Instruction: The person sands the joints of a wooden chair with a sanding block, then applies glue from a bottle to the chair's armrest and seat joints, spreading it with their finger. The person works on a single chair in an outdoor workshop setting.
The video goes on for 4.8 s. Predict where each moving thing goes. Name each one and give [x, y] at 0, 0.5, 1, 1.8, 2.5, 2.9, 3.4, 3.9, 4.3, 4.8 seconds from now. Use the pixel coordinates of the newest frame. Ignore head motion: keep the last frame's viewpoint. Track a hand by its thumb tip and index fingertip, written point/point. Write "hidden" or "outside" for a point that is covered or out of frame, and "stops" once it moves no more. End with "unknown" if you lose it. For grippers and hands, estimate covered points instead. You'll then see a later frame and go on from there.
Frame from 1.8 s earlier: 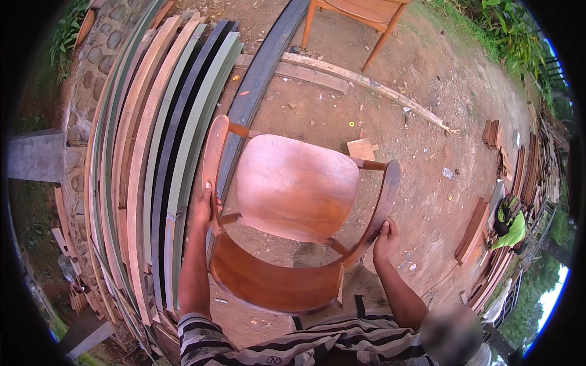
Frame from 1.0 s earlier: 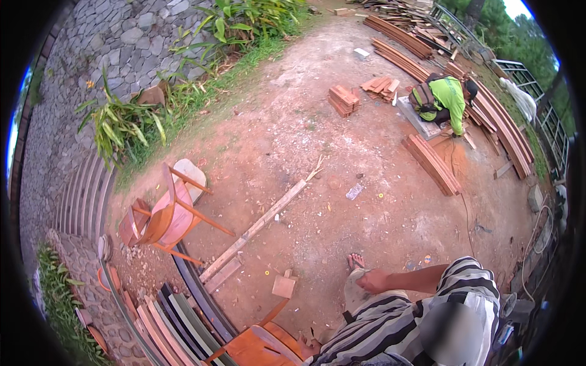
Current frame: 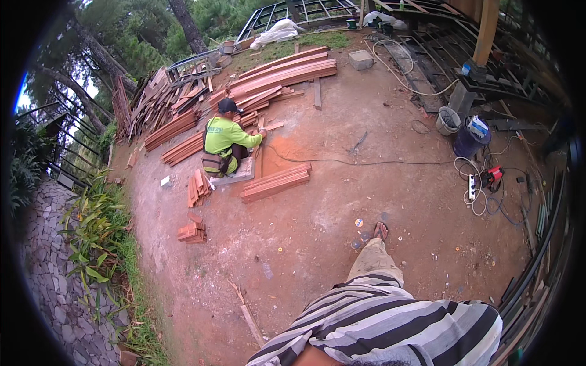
left hand: [295, 317]/[295, 317] [345, 165]/[345, 166] [378, 69]/[379, 71] [385, 17]/[385, 18] outside outside outside outside outside [396, 9]/[392, 6]
right hand: [371, 263]/[373, 260] [431, 173]/[432, 174] [384, 69]/[380, 67] [389, 16]/[386, 16] outside outside outside outside outside outside

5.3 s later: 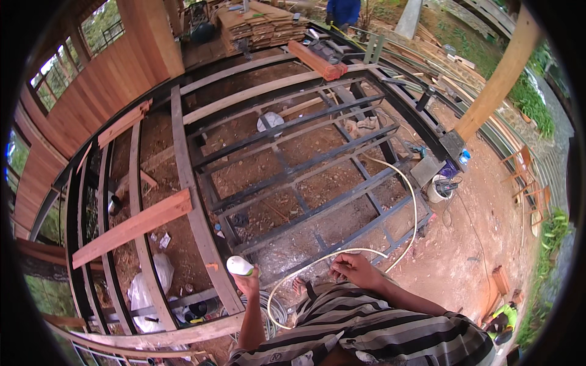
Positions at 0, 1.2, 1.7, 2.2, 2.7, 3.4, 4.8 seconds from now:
white glue bottle with green label: [241, 267] [465, 212] [482, 205] [496, 195] [512, 199] [515, 164] [524, 136]
left hand: [256, 266]/[233, 264] [456, 228]/[455, 214] [475, 215]/[475, 206] [491, 205]/[488, 198] [508, 206]/[505, 198] [513, 171]/[509, 166] [524, 138]/[521, 137]
right hand: [334, 268]/[333, 269] [464, 262]/[462, 262] [487, 236]/[484, 237] [498, 233]/[495, 235] [512, 227]/[511, 227] [519, 180]/[518, 183] [528, 172]/[526, 174]

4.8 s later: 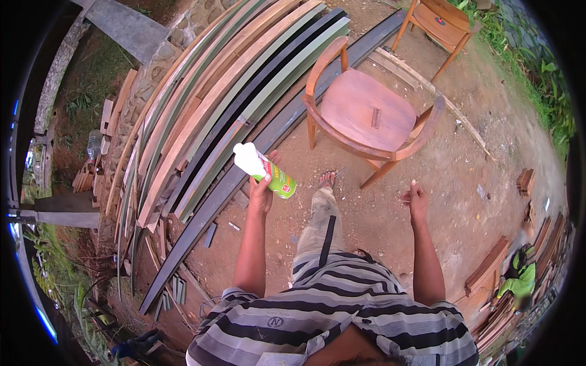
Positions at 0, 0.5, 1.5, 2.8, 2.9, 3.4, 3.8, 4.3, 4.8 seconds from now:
wooden armchair with curved backrest: [366, 119] [366, 125] [359, 149] [331, 176] [331, 177] [329, 168] stops
white glue bottle with green label: [266, 171] [298, 95] [291, 117] [271, 136] [273, 138] [222, 160] [215, 185] [227, 145] [239, 134]
left hand: [272, 174]/[265, 152] [297, 92]/[311, 94] [298, 110]/[300, 127] [271, 126]/[281, 134] [271, 128]/[280, 136] [224, 158]/[230, 156] [217, 185]/[226, 182] [225, 152]/[236, 148] [220, 143]/[254, 132]
right hand: [412, 182]/[408, 192] [409, 162]/[414, 164] [386, 196]/[387, 198] [364, 225]/[370, 226] [364, 226]/[369, 227] [344, 242]/[354, 237] [278, 214]/[288, 203] [228, 165]/[238, 156] [227, 156]/[258, 151]

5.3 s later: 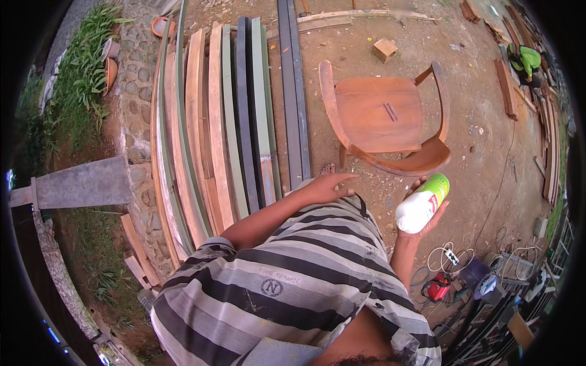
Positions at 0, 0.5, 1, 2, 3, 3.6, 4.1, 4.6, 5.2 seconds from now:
white glue bottle with green label: [422, 203] [424, 191] [392, 150] [379, 134] [376, 149] [398, 156] [395, 156] [392, 158] [389, 191]
left hand: [349, 194]/[357, 176] [330, 188]/[331, 176] [323, 135]/[325, 132] [380, 160]/[398, 133] [381, 174]/[382, 156] [402, 183]/[410, 162] [398, 182]/[402, 164] [394, 183]/[401, 162] [387, 217]/[415, 187]
right hand: [448, 202]/[430, 179] [450, 195]/[435, 180] [418, 160]/[405, 145] [401, 156]/[379, 143] [380, 176]/[375, 169] [394, 183]/[386, 171] [396, 186]/[386, 173] [397, 190]/[389, 174] [412, 202]/[399, 176]

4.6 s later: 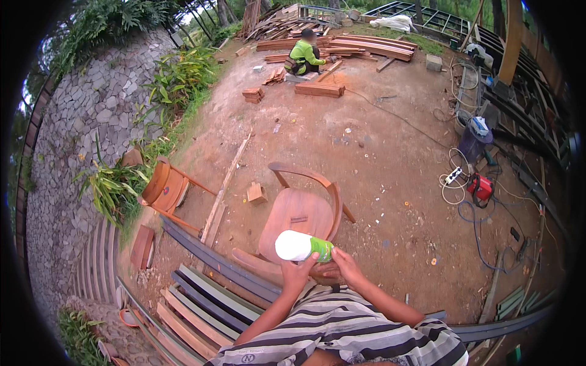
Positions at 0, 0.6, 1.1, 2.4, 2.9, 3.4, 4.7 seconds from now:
white glue bottle with green label: [303, 247] [324, 259] [330, 259] [324, 244] [293, 314] [298, 332] [298, 332]
left hand: [317, 254]/[305, 242] [340, 268]/[321, 239] [339, 264]/[322, 237] [331, 249]/[317, 230] [295, 275]/[317, 288] [319, 281]/[322, 277] [322, 282]/[325, 281]
right hand: [334, 249]/[323, 251] [344, 239]/[323, 244] [339, 242]/[326, 244] [343, 245]/[345, 231] [350, 249]/[340, 247] [332, 282]/[326, 276] [341, 284]/[331, 278]

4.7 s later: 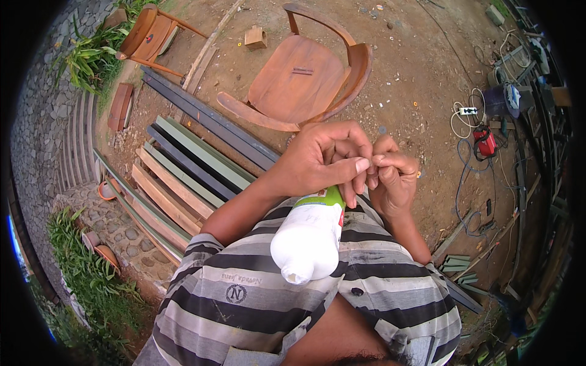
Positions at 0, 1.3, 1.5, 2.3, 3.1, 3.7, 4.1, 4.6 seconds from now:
white glue bottle with green label: [310, 232] [307, 234] [308, 233] [310, 230] [310, 229] [306, 226] [305, 177] [321, 122]
left hand: [365, 163]/[365, 161] [357, 164]/[361, 160] [359, 163]/[362, 161] [367, 164]/[363, 157] [363, 165]/[360, 155] [351, 162]/[359, 159] [279, 127]/[314, 151] [323, 147]/[309, 104]
right hand: [387, 174]/[374, 160] [365, 170]/[358, 159] [367, 169]/[361, 160] [362, 172]/[363, 160] [367, 168]/[365, 157] [363, 179]/[363, 158] [344, 178]/[333, 143] [344, 129]/[319, 145]

